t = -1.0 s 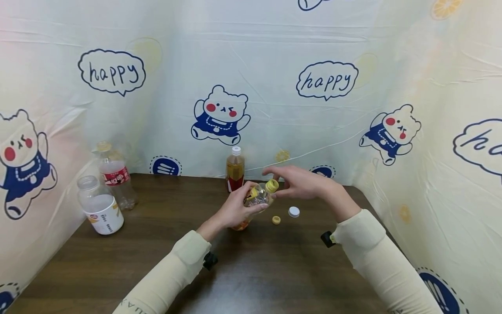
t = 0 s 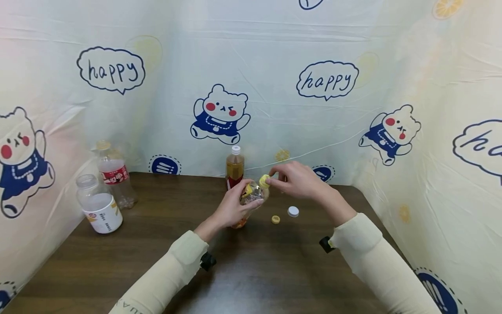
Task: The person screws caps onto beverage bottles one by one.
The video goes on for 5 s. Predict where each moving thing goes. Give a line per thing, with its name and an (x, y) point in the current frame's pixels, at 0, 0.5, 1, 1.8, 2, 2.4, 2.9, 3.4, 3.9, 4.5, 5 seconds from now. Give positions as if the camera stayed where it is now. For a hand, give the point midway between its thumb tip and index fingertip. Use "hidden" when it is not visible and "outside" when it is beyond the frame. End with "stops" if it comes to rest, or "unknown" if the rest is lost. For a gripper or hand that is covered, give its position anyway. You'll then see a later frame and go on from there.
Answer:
yellow-label iced tea bottle: (249, 201) (230, 187) (214, 176) (207, 173) stops
bright yellow bottle cap: (265, 180) (235, 161) (212, 149) (207, 145) (203, 146) stops
clear bottle with white label: (99, 206) (99, 206) (99, 206) (99, 206) (99, 206) (99, 206) (99, 206) (99, 206) (99, 206) (115, 202) (158, 200)
white bottle cap: (293, 211) (293, 211) (293, 211) (293, 210) (292, 210) (291, 211) (293, 211) (295, 208) (294, 206) (291, 200) (284, 196)
left hand: (251, 191) (225, 173) (205, 161) (198, 156) (194, 157) (190, 159) (180, 173) (129, 173) (83, 182) (99, 188) (146, 185)
right hand: (260, 182) (275, 191) (280, 200) (282, 206) (282, 205) (281, 208) (282, 211) (284, 208) (283, 207) (279, 199) (273, 198)

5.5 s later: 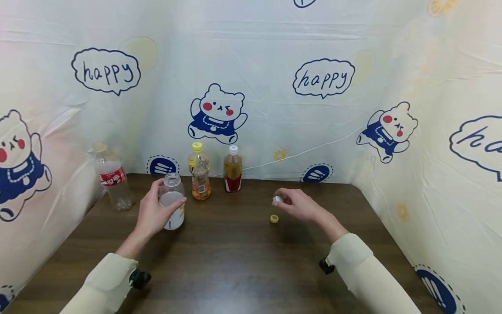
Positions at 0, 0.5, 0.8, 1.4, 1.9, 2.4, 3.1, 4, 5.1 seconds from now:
clear bottle with white label: (173, 203) (196, 203) (211, 203) (240, 203) (251, 205) stops
white bottle cap: (277, 201) (276, 192) (274, 190) (270, 182) (266, 183) (264, 188) stops
left hand: (167, 188) (193, 188) (208, 190) (239, 193) (252, 198) stops
right hand: (266, 202) (266, 195) (267, 194) (257, 184) (253, 187) (253, 191) (252, 183) (261, 190) (256, 187)

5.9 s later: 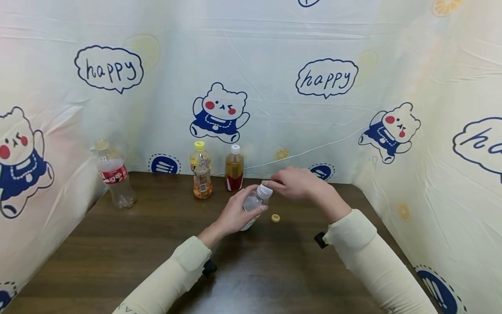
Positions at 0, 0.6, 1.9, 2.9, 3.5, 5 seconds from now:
clear bottle with white label: (253, 207) (255, 206) (229, 188) (225, 184) stops
white bottle cap: (265, 190) (266, 190) (227, 166) stops
clear cola bottle with red label: (115, 175) (115, 175) (115, 175) (115, 175) (117, 174) (183, 183)
golden yellow bottle cap: (275, 217) (275, 217) (275, 217) (274, 217) (278, 218) (277, 198)
left hand: (256, 196) (257, 197) (222, 172) (103, 152) (107, 157) (180, 175)
right hand: (259, 188) (255, 194) (272, 209) (262, 219) (267, 220) (266, 199)

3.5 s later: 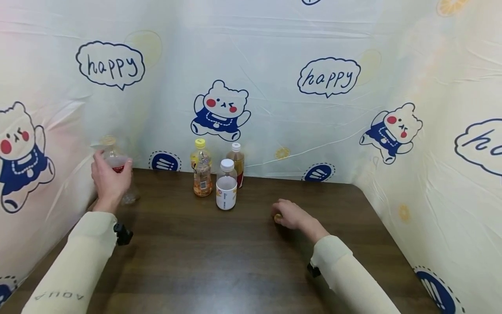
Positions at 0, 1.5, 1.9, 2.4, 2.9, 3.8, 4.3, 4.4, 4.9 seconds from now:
clear cola bottle with red label: (118, 171) (184, 181) (200, 184) (221, 189) (239, 193) (251, 191) stops
golden yellow bottle cap: (278, 217) (278, 197) (273, 196) (275, 187) (270, 176) (267, 174) (269, 177) stops
left hand: (108, 154) (181, 173) (199, 178) (219, 184) (239, 187) (255, 187) stops
right hand: (267, 219) (266, 198) (266, 199) (263, 191) (258, 180) (260, 179) (261, 179) (258, 175) (262, 182)

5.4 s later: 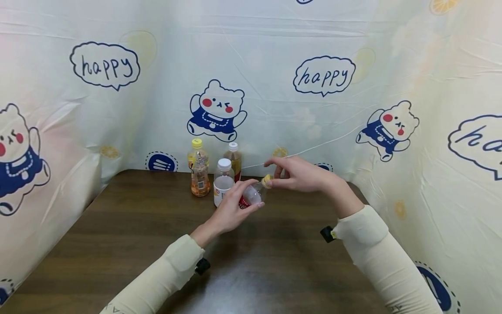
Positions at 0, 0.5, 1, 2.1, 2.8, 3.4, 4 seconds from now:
right hand: (258, 176) (263, 182) (258, 180) (260, 184) (258, 182) (263, 180) (266, 184)

